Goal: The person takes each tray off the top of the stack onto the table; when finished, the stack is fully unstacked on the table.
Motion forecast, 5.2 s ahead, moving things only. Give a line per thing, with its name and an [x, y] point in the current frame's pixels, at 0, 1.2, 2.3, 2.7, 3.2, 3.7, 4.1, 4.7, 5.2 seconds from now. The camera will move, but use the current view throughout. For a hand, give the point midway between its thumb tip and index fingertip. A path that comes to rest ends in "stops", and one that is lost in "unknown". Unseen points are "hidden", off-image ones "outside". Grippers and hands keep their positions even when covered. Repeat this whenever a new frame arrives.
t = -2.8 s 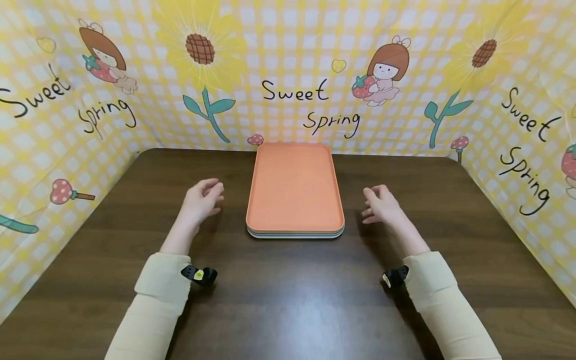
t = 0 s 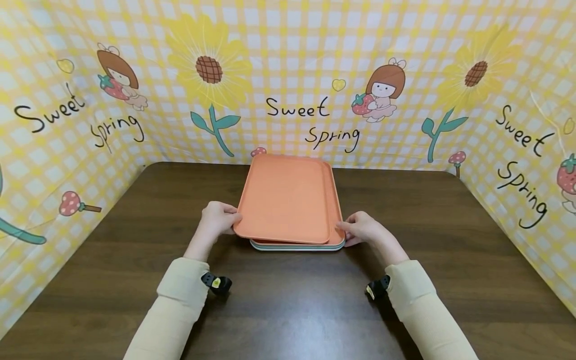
orange tray: [284, 199] [239, 194] hidden hidden hidden [180, 200] stops
left hand: [232, 214] [185, 214] unknown

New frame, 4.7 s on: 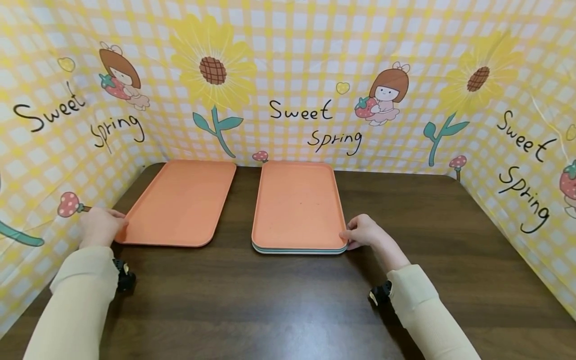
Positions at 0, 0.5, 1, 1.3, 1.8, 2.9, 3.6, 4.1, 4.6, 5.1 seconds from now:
orange tray: [299, 205] [299, 205] [299, 205] [299, 205] [299, 205] [299, 205] [302, 206] [295, 206] [285, 206] [274, 205]
teal tray: [299, 251] [299, 251] [299, 251] [299, 251] [299, 251] [299, 251] [299, 249] [294, 250] [284, 250] [270, 250]
white tray: [299, 253] [299, 253] [299, 253] [299, 253] [299, 253] [299, 253] [299, 252] [294, 253] [284, 253] [270, 252]
left hand: [119, 219] [116, 217] [132, 190] [162, 188] [209, 191] [249, 223] [247, 225] [243, 225] [234, 225] [219, 224]
right hand: [330, 236] [331, 235] [331, 235] [331, 236] [331, 235] [331, 235] [331, 235] [327, 234] [318, 233] [304, 232]

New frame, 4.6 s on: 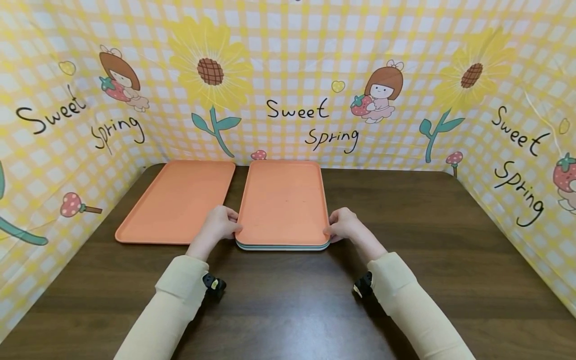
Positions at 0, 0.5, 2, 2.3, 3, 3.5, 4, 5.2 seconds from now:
orange tray: [283, 203] [271, 203] [255, 200] stops
teal tray: [283, 247] [269, 247] [248, 241] stops
white tray: [283, 250] [269, 249] [249, 246] stops
left hand: [233, 223] [218, 222] [200, 218] stops
right hand: [316, 230] [302, 230] [283, 228] [283, 229] [289, 222] [284, 218] stops

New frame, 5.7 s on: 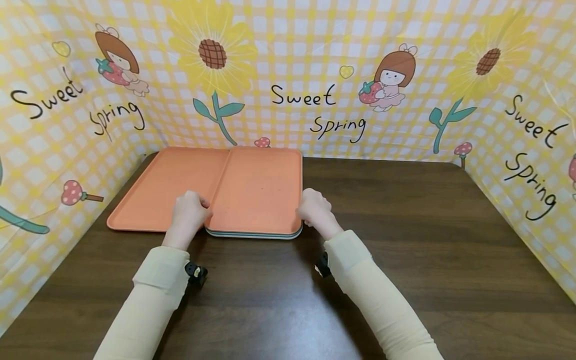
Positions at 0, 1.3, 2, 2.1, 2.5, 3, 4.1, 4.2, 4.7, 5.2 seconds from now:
orange tray: [260, 190] [260, 189] [261, 188] [262, 187] [270, 187] [297, 186] [359, 194] [358, 196] [351, 196] [346, 195]
right hand: [292, 210] [289, 210] [287, 207] [288, 204] [299, 201] [331, 204] [390, 217] [391, 217] [382, 216] [375, 215]

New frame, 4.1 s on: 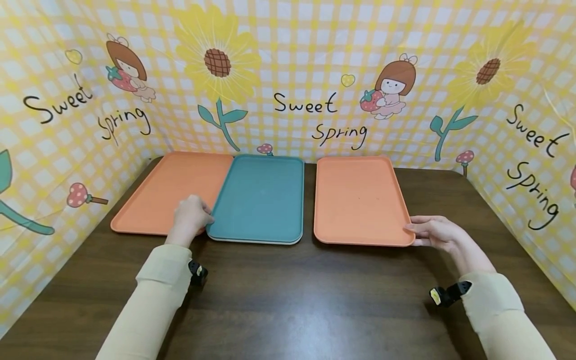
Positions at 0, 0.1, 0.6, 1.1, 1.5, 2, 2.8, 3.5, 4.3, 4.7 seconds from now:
orange tray: [360, 200] [358, 202] [352, 202] [346, 200] stops
right hand: [391, 223] [392, 223] [383, 222] [376, 221] [376, 220] [375, 223] [376, 216] [354, 198] [309, 197] [291, 208]

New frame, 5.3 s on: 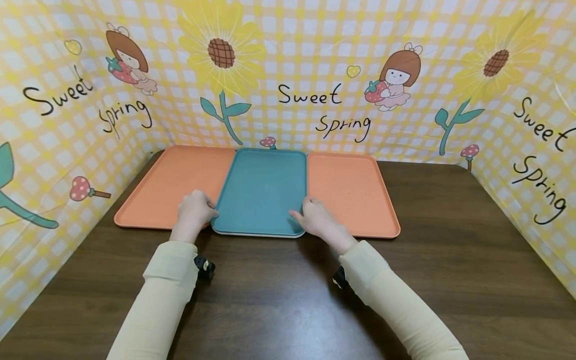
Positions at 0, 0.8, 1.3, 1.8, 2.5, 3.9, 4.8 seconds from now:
teal tray: [265, 192] [265, 192] [265, 191] [265, 191] [266, 189] [276, 189] [336, 184]
right hand: [289, 204] [299, 213] [299, 211] [300, 211] [293, 215] [309, 209] [373, 212]

